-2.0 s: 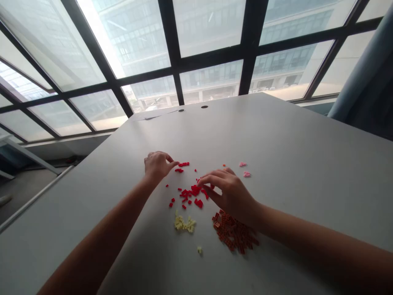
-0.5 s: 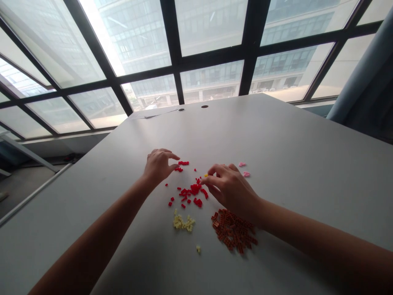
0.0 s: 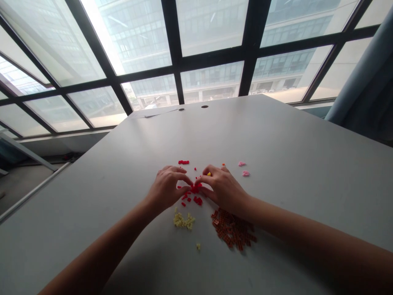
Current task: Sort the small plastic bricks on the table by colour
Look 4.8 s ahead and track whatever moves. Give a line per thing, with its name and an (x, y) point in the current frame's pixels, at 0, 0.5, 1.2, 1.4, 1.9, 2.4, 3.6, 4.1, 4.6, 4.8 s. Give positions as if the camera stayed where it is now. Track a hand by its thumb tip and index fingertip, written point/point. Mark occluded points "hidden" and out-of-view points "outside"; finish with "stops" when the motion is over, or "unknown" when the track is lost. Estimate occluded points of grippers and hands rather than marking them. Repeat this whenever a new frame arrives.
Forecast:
red brick: hidden hidden hidden hidden hidden (200, 183) (188, 161) stops
left hand: (189, 188)/(192, 185) (188, 184)/(191, 184) (187, 184)/(189, 185) (188, 184)/(188, 185) (187, 181)/(188, 180) (177, 182)/(179, 183) (173, 190)/(175, 192) stops
right hand: (200, 188)/(196, 185) (202, 194)/(202, 195) (201, 195)/(204, 196) (203, 195)/(203, 194) (206, 191)/(206, 192) (201, 185)/(199, 182) (184, 162)/(185, 158) (217, 197)/(213, 200) (202, 181)/(200, 182) (203, 185)/(203, 186)

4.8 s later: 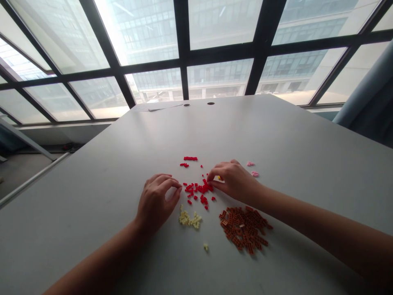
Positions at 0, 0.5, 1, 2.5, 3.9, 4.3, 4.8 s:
small red brick: hidden (204, 178) (194, 163) (191, 163) stops
right hand: (209, 183)/(209, 183) (208, 179)/(205, 181) (194, 163)/(193, 164) (192, 165)/(189, 165) (192, 162)/(190, 164) (197, 161)/(196, 162) (207, 179)/(205, 181)

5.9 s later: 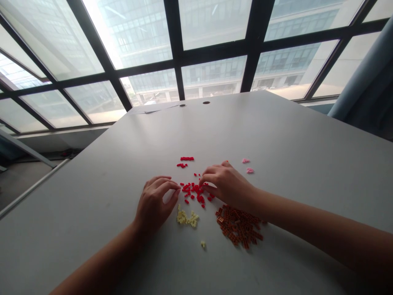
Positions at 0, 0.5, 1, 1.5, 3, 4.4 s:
red brick: hidden hidden (203, 186) (201, 171) (194, 158) (194, 158)
red brick: hidden hidden hidden (213, 196) (213, 195) (196, 158)
right hand: (202, 187)/(201, 189) (207, 184)/(204, 187) (206, 186)/(201, 190) (202, 171)/(200, 171) (216, 196)/(213, 195) (196, 158)/(195, 157)

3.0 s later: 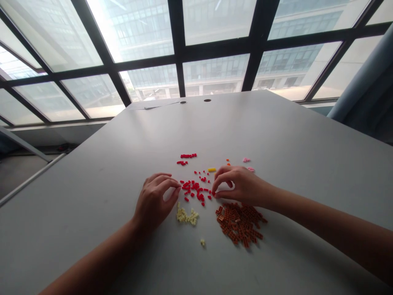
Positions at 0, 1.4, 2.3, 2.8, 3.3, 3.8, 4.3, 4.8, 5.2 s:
red brick: (213, 193) (196, 155) stops
left hand: (178, 187)/(180, 189) (176, 187)/(180, 189) (176, 187)/(179, 188) (180, 189)/(183, 188) (180, 189)/(179, 191) (178, 187)/(180, 188) (177, 182)/(179, 178) (177, 180)/(178, 180) (168, 170)/(168, 170)
right hand: (216, 194)/(213, 193) (196, 156)/(195, 155) (201, 191)/(197, 196) (200, 187)/(196, 190) (192, 187)/(190, 192) (196, 188)/(196, 193) (198, 174)/(195, 176) (187, 174)/(182, 174) (185, 162)/(182, 161)

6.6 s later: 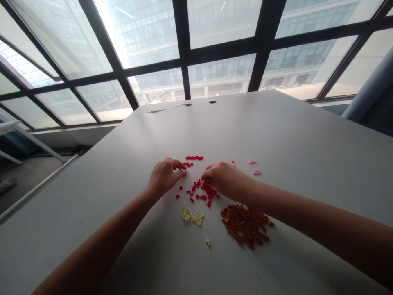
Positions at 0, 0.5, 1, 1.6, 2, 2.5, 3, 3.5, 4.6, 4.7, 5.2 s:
long yellow brick: hidden (215, 182) (217, 179) (217, 165) stops
left hand: (185, 173)/(186, 170) (185, 172)/(188, 172) (181, 171)/(187, 173) (181, 170)/(186, 173) (184, 171)/(189, 174) (177, 173)/(185, 171) (184, 174)/(191, 176) (169, 177)/(174, 174) (173, 179)/(177, 179) (174, 179)/(177, 180) (173, 179)/(175, 176)
right hand: (213, 179)/(205, 185) (218, 172)/(209, 176) (220, 177)/(218, 180) (222, 165)/(218, 167) (221, 174)/(218, 173) (219, 163)/(213, 165) (213, 186)/(205, 191) (203, 180)/(198, 184) (197, 187)/(194, 191) (198, 184)/(194, 187) (200, 188)/(197, 191)

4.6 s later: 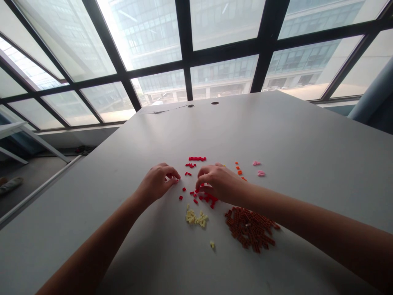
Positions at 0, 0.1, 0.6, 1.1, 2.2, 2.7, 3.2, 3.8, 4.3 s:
small red brick: hidden hidden hidden hidden hidden hidden hidden (200, 176) (199, 165)
small red brick: (184, 189) (184, 189) (184, 189) (184, 189) (183, 189) (183, 179) stops
left hand: (176, 180)/(180, 180) (177, 180)/(180, 181) (176, 180)/(178, 177) (174, 181)/(177, 183) (182, 190)/(185, 191) (182, 180)/(183, 181) (177, 184)/(178, 183) (179, 192)/(180, 194) (178, 190)/(180, 191)
right hand: (200, 188)/(197, 192) (201, 186)/(198, 189) (204, 190)/(200, 192) (205, 194)/(204, 195) (215, 187)/(212, 190) (209, 183)/(200, 184) unknown

